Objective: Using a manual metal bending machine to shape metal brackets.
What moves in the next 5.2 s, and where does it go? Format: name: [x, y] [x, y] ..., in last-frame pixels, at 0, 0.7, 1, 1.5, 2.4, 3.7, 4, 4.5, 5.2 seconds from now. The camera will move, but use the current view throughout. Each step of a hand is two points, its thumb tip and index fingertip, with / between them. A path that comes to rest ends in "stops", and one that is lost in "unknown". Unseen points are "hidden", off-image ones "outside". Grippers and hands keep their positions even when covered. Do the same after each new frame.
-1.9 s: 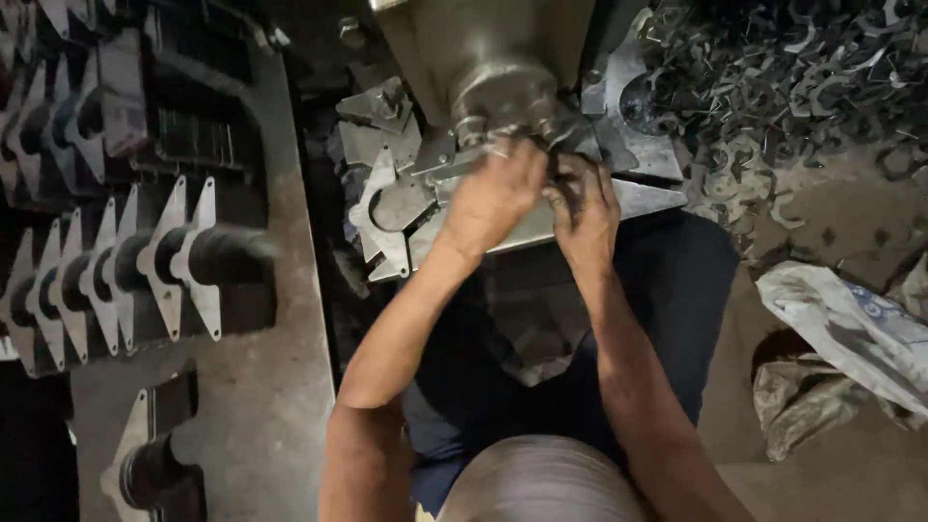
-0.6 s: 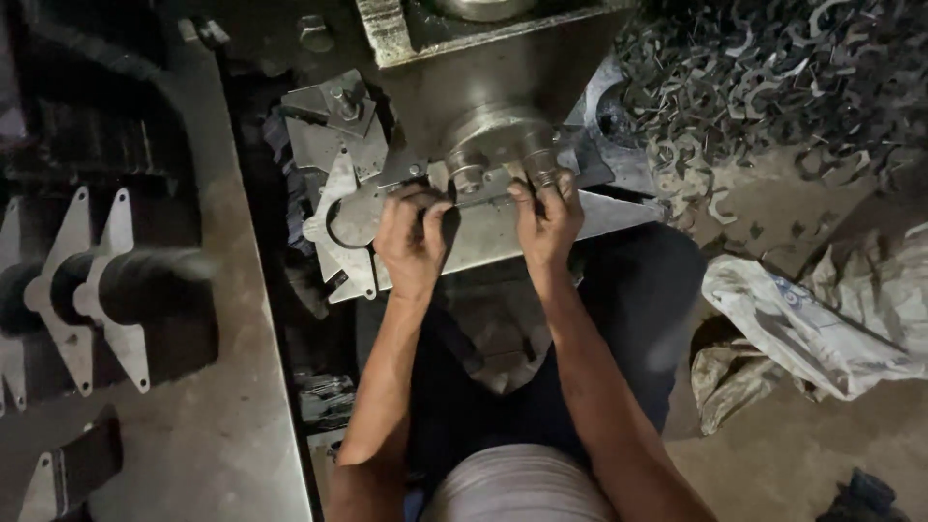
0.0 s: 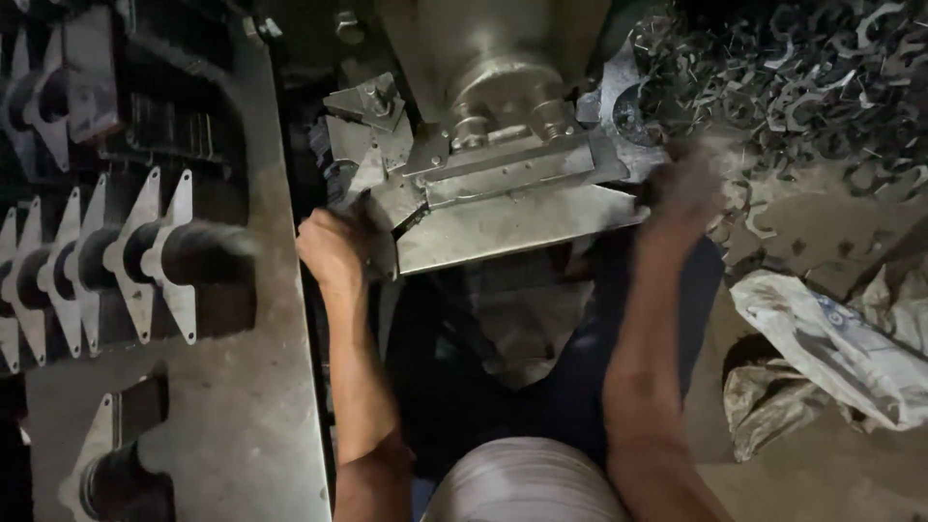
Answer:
flat metal bracket with curved notch: [362, 229] [459, 218] [459, 208] [453, 205] [461, 201] [538, 177] [540, 175] [550, 155] [518, 193]
left hand: [341, 211]/[334, 227] [464, 215]/[462, 230] [444, 228]/[439, 240] [460, 252]/[448, 249] [464, 238]/[471, 206] [481, 245]/[480, 239] [490, 244]/[490, 231] [498, 197]/[508, 175] [476, 214]/[462, 212]
right hand: [700, 159]/[664, 158] [500, 241]/[490, 264] [494, 227]/[485, 251] [497, 216]/[483, 239] [565, 207]/[524, 191] [502, 253]/[504, 225] [510, 242]/[501, 202] [551, 203]/[564, 169] [557, 206]/[554, 199]

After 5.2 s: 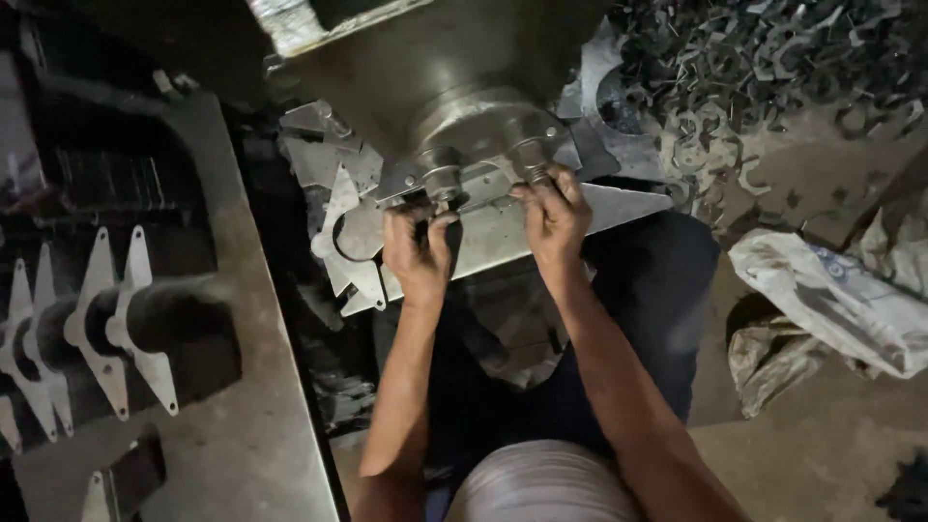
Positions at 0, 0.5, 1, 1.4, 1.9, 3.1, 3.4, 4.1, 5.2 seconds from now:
flat metal bracket with curved notch: [326, 245] [328, 221] [335, 238] [428, 231] [433, 216] [498, 180] stops
left hand: [441, 210]/[426, 211] [376, 227]/[343, 203] [342, 236]/[328, 250] [435, 235]/[433, 251] [427, 248]/[428, 255] [446, 253]/[437, 246] [443, 266]/[431, 278] [439, 255]/[425, 245] [442, 255]/[431, 255]
right hand: [527, 187]/[523, 180] [502, 185]/[527, 150] [678, 154]/[651, 149] [468, 254]/[464, 269] [462, 238]/[459, 257] [508, 245]/[489, 250] [495, 261]/[475, 267] [478, 278]/[474, 269] [475, 296]/[463, 300]

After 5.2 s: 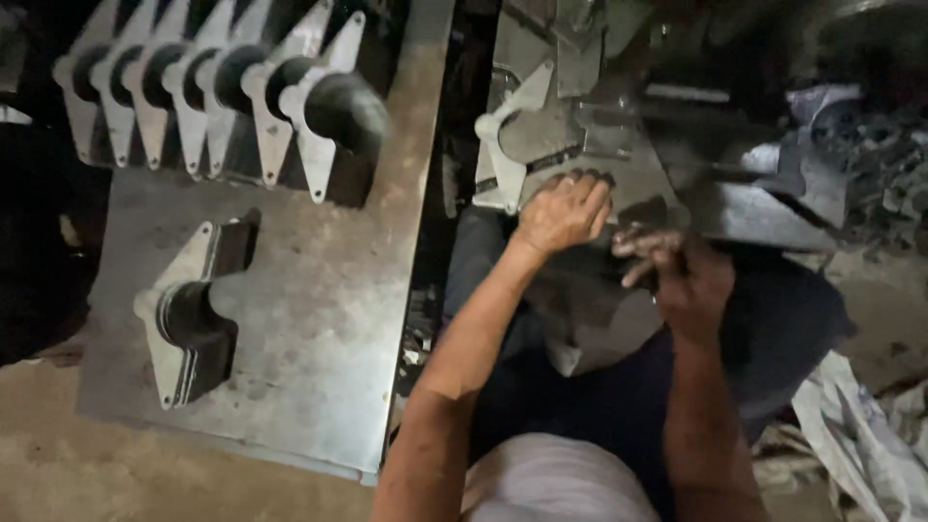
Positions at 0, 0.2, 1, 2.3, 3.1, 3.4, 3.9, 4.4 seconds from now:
flat metal bracket with curved notch: [670, 165] [670, 165] [670, 165] [670, 165] [682, 141] [705, 137] [654, 154] [651, 181]
left hand: [604, 199]/[597, 192] [597, 201]/[592, 196] [602, 190]/[589, 195] [615, 211]/[611, 206] [646, 205]/[669, 186] [722, 168]/[763, 137] [628, 181]/[629, 175] [643, 180]/[642, 177]
right hand: [660, 241]/[641, 241] [656, 244]/[639, 245] [645, 233]/[648, 228] [707, 215]/[695, 205] [706, 195]/[771, 162] [732, 197]/[762, 177] [730, 202]/[737, 179] [725, 200]/[727, 200]

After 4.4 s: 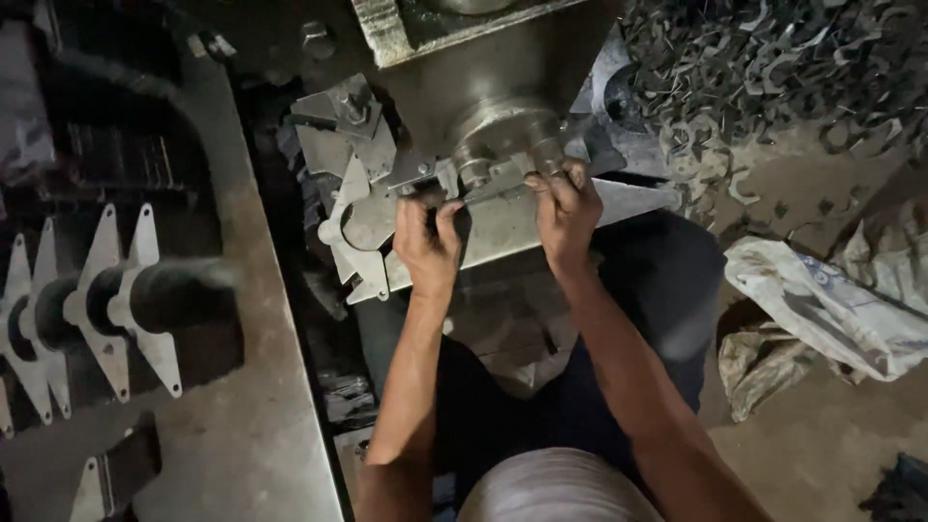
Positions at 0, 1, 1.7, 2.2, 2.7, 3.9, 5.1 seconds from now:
flat metal bracket with curved notch: [332, 232] [333, 230] [435, 203] [426, 197] [477, 171] [527, 164] [475, 164]
left hand: [448, 201]/[442, 202] [327, 219]/[314, 225] [439, 245]/[439, 256] [450, 254]/[438, 247] [428, 208]/[428, 196] [479, 237]/[478, 229] [462, 228]/[432, 202]
right hand: [534, 177]/[536, 176] [528, 240]/[523, 238] [478, 225]/[471, 251] [496, 203]/[475, 219] [524, 177]/[499, 159] [512, 230]/[496, 210] [539, 201]/[530, 175]

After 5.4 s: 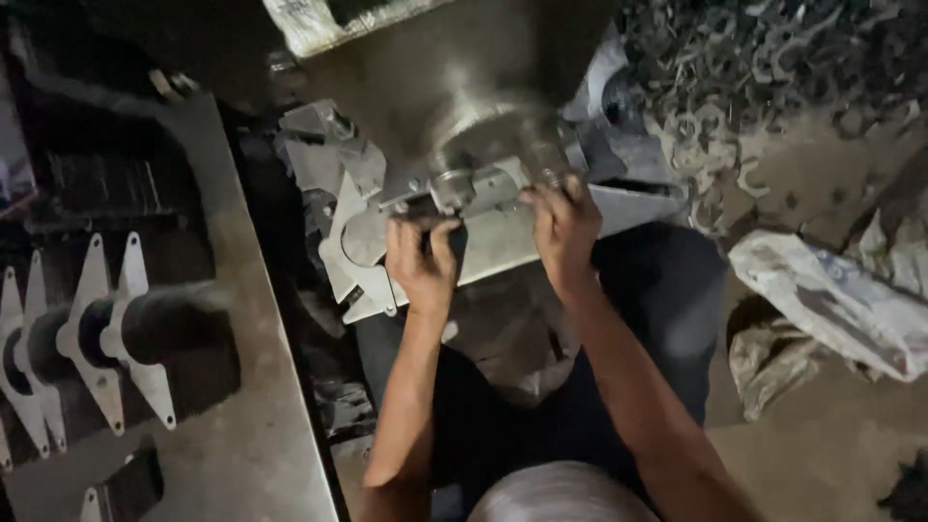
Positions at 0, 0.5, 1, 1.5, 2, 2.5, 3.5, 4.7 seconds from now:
flat metal bracket with curved notch: [334, 251] [336, 226] [353, 261] [434, 211] [426, 216] [486, 204] [523, 168] [470, 163]
left hand: [441, 213]/[435, 216] [372, 220]/[336, 211] [358, 242]/[344, 263] [422, 208]/[427, 230] [446, 258]/[440, 264] [456, 234]/[448, 210] [459, 245]/[461, 239] [453, 239]/[418, 212]
right hand: [539, 187]/[532, 175] [530, 183]/[546, 155] [730, 128]/[671, 125] [482, 233]/[473, 260] [478, 234]/[472, 260] [523, 214]/[508, 209] [504, 242]/[486, 228] [528, 212]/[527, 185]

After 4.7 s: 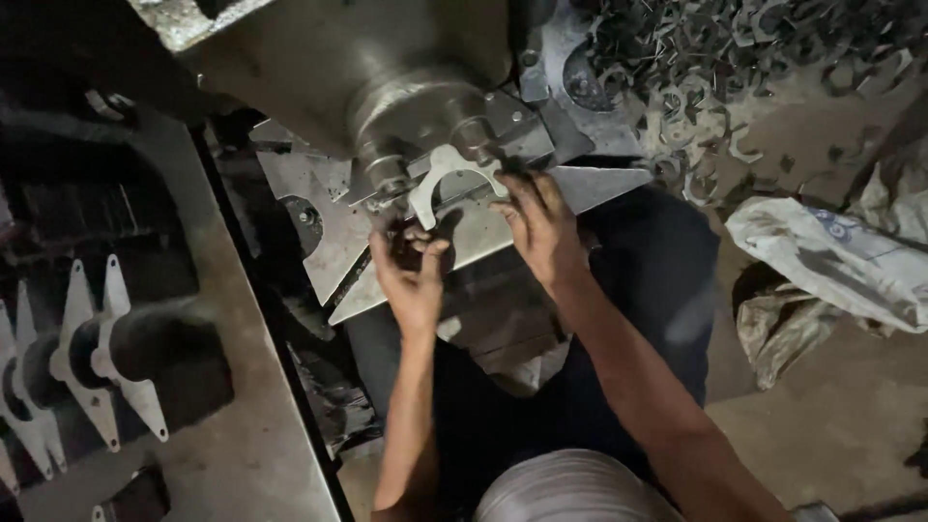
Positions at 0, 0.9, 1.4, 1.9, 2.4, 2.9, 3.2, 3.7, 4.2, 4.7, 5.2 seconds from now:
flat metal bracket with curved notch: [448, 161] [483, 178] [450, 177] hidden hidden hidden hidden hidden hidden hidden hidden
stack of flat metal brackets: [123, 505] [123, 505] [123, 505] [123, 505] outside outside outside outside outside [348, 374] [333, 256]
left hand: [440, 236]/[402, 213] [429, 224]/[431, 221] [431, 310]/[422, 301] [440, 420]/[432, 396] outside outside outside outside [287, 499]/[265, 515] [344, 353]/[326, 360] [339, 226]/[311, 238]
right hand: [510, 201]/[504, 174] [515, 183]/[518, 175] [498, 199]/[495, 190] [497, 213]/[510, 189] [419, 339]/[411, 319] [434, 315]/[431, 301] [432, 325]/[430, 308] [423, 358]/[413, 346] outside/[330, 513] [386, 426]/[381, 385] [378, 313]/[378, 302]

